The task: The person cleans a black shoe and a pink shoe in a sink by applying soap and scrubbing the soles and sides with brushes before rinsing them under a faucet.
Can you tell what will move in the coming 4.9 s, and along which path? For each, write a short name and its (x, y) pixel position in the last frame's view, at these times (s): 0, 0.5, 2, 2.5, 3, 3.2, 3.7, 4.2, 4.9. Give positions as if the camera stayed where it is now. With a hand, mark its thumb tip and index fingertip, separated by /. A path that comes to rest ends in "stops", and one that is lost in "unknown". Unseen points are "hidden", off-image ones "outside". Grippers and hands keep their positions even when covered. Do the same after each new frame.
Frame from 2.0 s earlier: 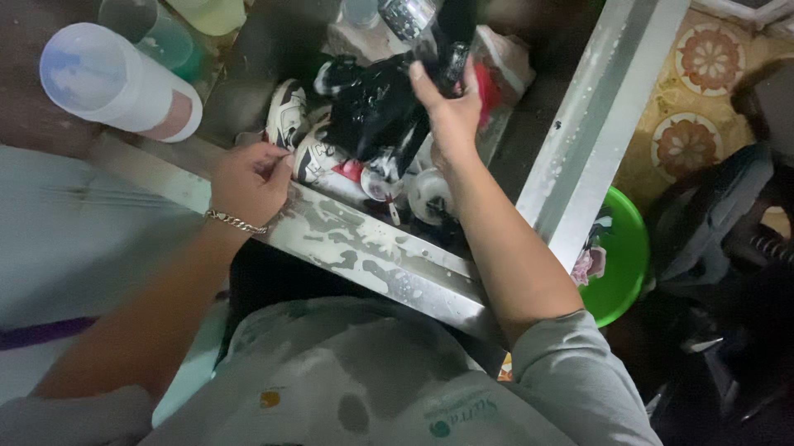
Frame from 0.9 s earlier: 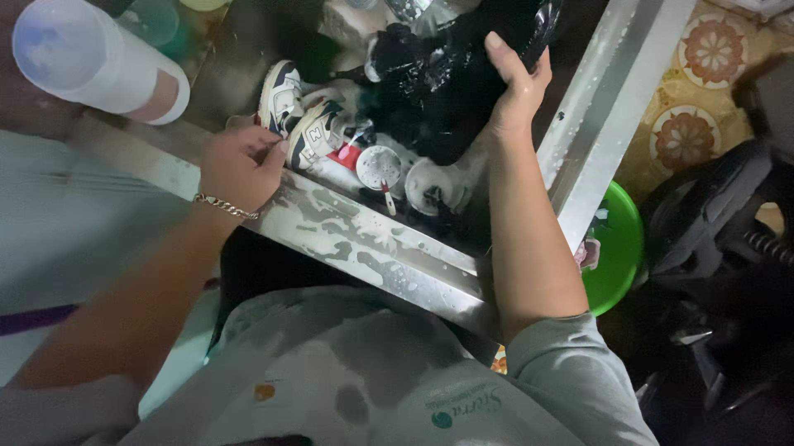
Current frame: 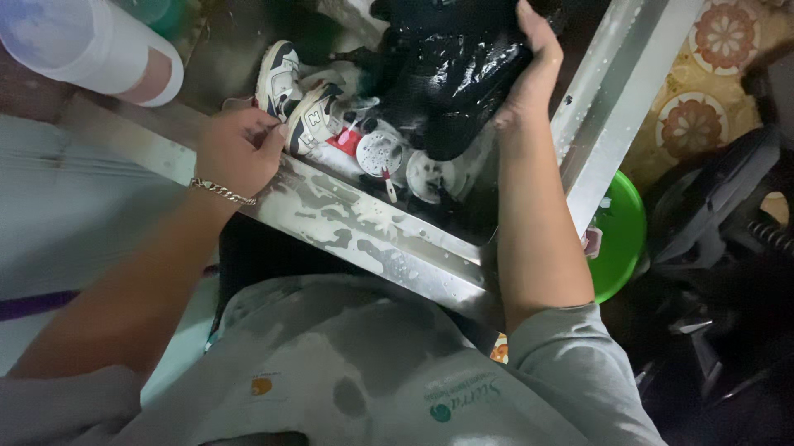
black boot: (457, 64) (450, 76) (452, 53) (445, 76) (446, 74) (446, 83) (503, 56) (495, 30) (462, 30)
right hand: (520, 13)/(503, 6) (510, 17)/(501, 22) (509, 68)/(486, 68) (492, 74)/(474, 85) (495, 64)/(475, 72) (502, 55)/(482, 59) (553, 34)/(578, 21) (465, 57)/outside (435, 80)/outside

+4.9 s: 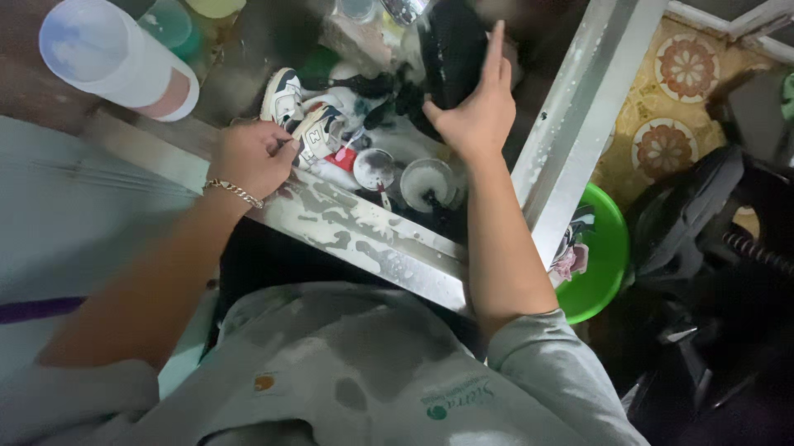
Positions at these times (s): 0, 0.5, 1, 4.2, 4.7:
black boot: (449, 56) (384, 80) (336, 92) hidden (365, 110)
pink scrub brush: hidden (464, 84) (464, 84) (381, 158) (390, 149)
left hand: (296, 146)/(293, 149) (300, 145)/(294, 132) (352, 94)/(331, 48) unknown
right hand: (427, 99)/(502, 23) (378, 130)/(424, 44) (375, 153)/(397, 70) (354, 174)/(370, 124) (355, 192)/(377, 136)

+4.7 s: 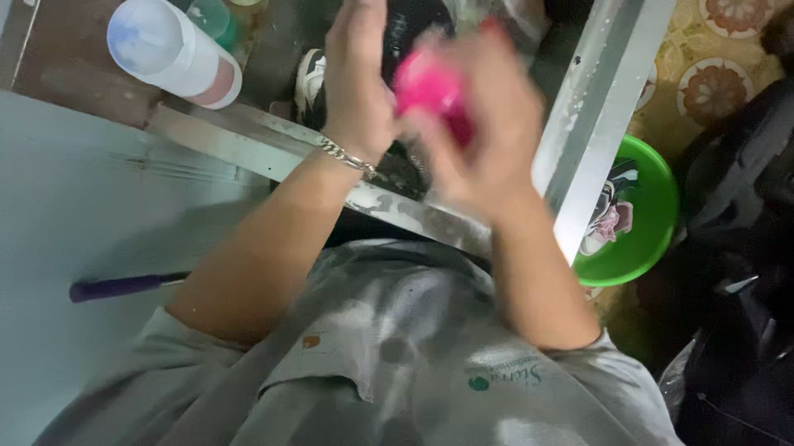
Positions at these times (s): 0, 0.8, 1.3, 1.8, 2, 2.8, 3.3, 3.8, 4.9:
black boot: (407, 56) (393, 93) (388, 79) (383, 77) (391, 88) (361, 77) (320, 117) (323, 131) (383, 83)
pink scrub brush: (434, 89) (451, 86) (408, 157) (407, 127) (445, 99) (410, 159) (408, 146) (457, 130) (389, 165)
left hand: (384, 14)/outside (400, 27)/(371, 2) (380, 31)/(357, 28) (376, 32)/(368, 42) (375, 38)/(374, 48) (336, 46)/(329, 35) (284, 132)/(278, 107) (292, 156)/(283, 119) (345, 6)/(392, 44)
right hand: (412, 119)/(426, 70) (432, 109)/(444, 68) (408, 158)/(414, 123) (389, 147)/(403, 101) (420, 121)/(430, 87) (412, 152)/(409, 137) (400, 147)/(415, 131) (437, 128)/(449, 119) (372, 162)/(382, 132)

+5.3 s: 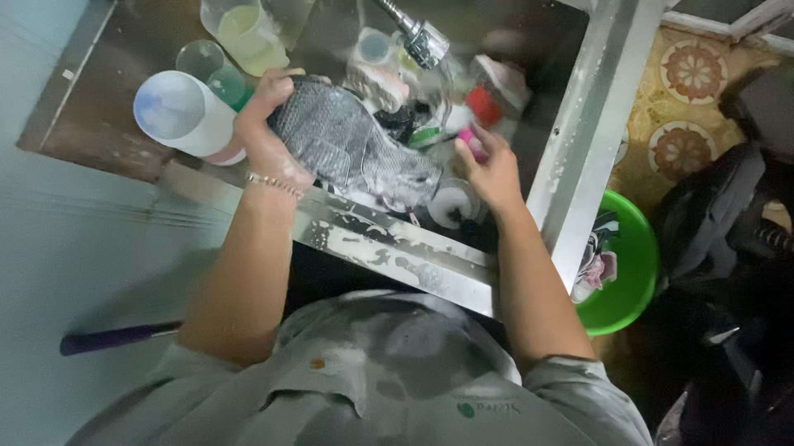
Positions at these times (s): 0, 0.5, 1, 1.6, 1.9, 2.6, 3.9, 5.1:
black boot: (347, 142) (446, 78) (466, 31) (456, 55) (471, 46) (472, 59) (464, 31) (427, 60)
pink scrub brush: (471, 142) (499, 95) stops
left hand: (291, 84)/(300, 76) (420, 75)/(420, 73) (452, 59)/(454, 65) (421, 57)/(422, 61) (381, 103)/(381, 103) (451, 132)/(445, 123) (464, 75)/(446, 109) (414, 80)/(408, 74)
right hand: (456, 147)/(469, 121) (438, 175)/(469, 109) (455, 160)/(493, 112) (436, 154)/(481, 97) (436, 131)/(492, 83) (510, 64)/(493, 82) (511, 74)/(516, 82) (519, 113)/(468, 105)

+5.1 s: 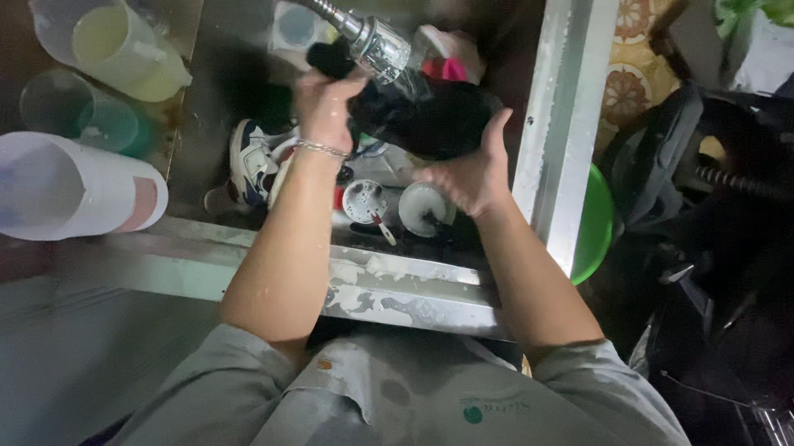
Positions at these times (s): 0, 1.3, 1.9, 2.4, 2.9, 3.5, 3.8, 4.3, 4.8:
black boot: (416, 111) (750, 125) (667, 89) (670, 58) hidden hidden hidden hidden hidden
pink sneaker: (308, 75) (308, 75) (308, 75) (308, 75) (308, 75) (308, 75) (308, 75) (427, 66) (422, 99)
left hand: (366, 82)/(356, 76) (563, 114)/(507, 49) (589, 146)/(568, 57) (597, 141)/(573, 56) (481, 69)/(434, 36) (526, 262)/(542, 251) (409, 193)/(408, 189) (379, 229)/(375, 228) (359, 225)/(352, 224)
right hand: (501, 117)/(434, 104) (606, 178)/(656, 165) (562, 136)/(581, 138) (500, 154)/(508, 149) (492, 97)/(495, 89) (589, 26)/(584, 27) (580, 8)/(563, 11) (438, 84)/(470, 62) (412, 141)/(435, 107)

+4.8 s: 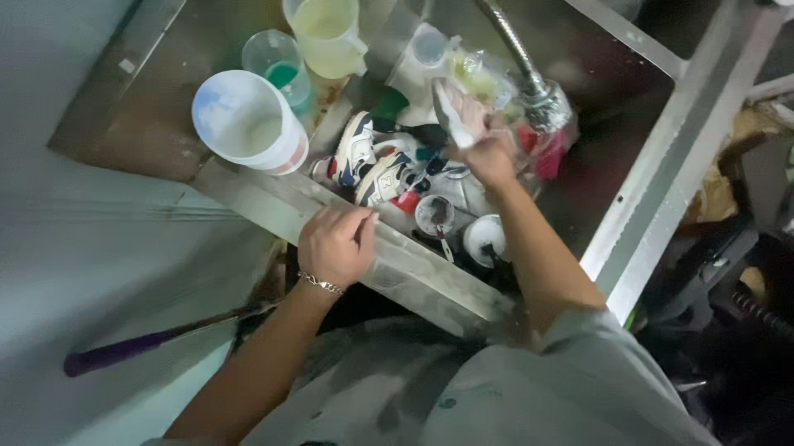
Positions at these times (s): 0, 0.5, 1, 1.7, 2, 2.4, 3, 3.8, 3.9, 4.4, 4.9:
pink sneaker: (465, 120) (433, 154) (438, 145) (390, 166) (365, 214) (399, 272) (412, 262) (413, 237) (425, 237) (421, 231) (418, 241)
green brush with white bristles: (545, 174) (545, 174) (545, 174) (545, 174) (545, 174) (457, 148) (496, 217) (543, 215) (542, 230) (514, 250) (523, 288)
left hand: (380, 216)/(374, 214) (366, 79)/(345, 51) (353, 57)/(349, 40) (414, 195)/(401, 136) (391, 239)/(385, 172) (389, 284)/(409, 226) (414, 278)/(425, 250) (422, 299)/(431, 280) (433, 301)/(445, 283) (464, 287)/(429, 300) (453, 279)/(442, 290)
right hand: (447, 156)/(476, 130) (472, 214)/(485, 184) (508, 201)/(521, 196) (485, 201)/(466, 201) (507, 133)/(493, 128) (466, 148)/(463, 135) (512, 220)/(512, 205) (521, 221)/(536, 193) (510, 243)/(519, 208) (453, 245)/(484, 229) (460, 265)/(494, 254)

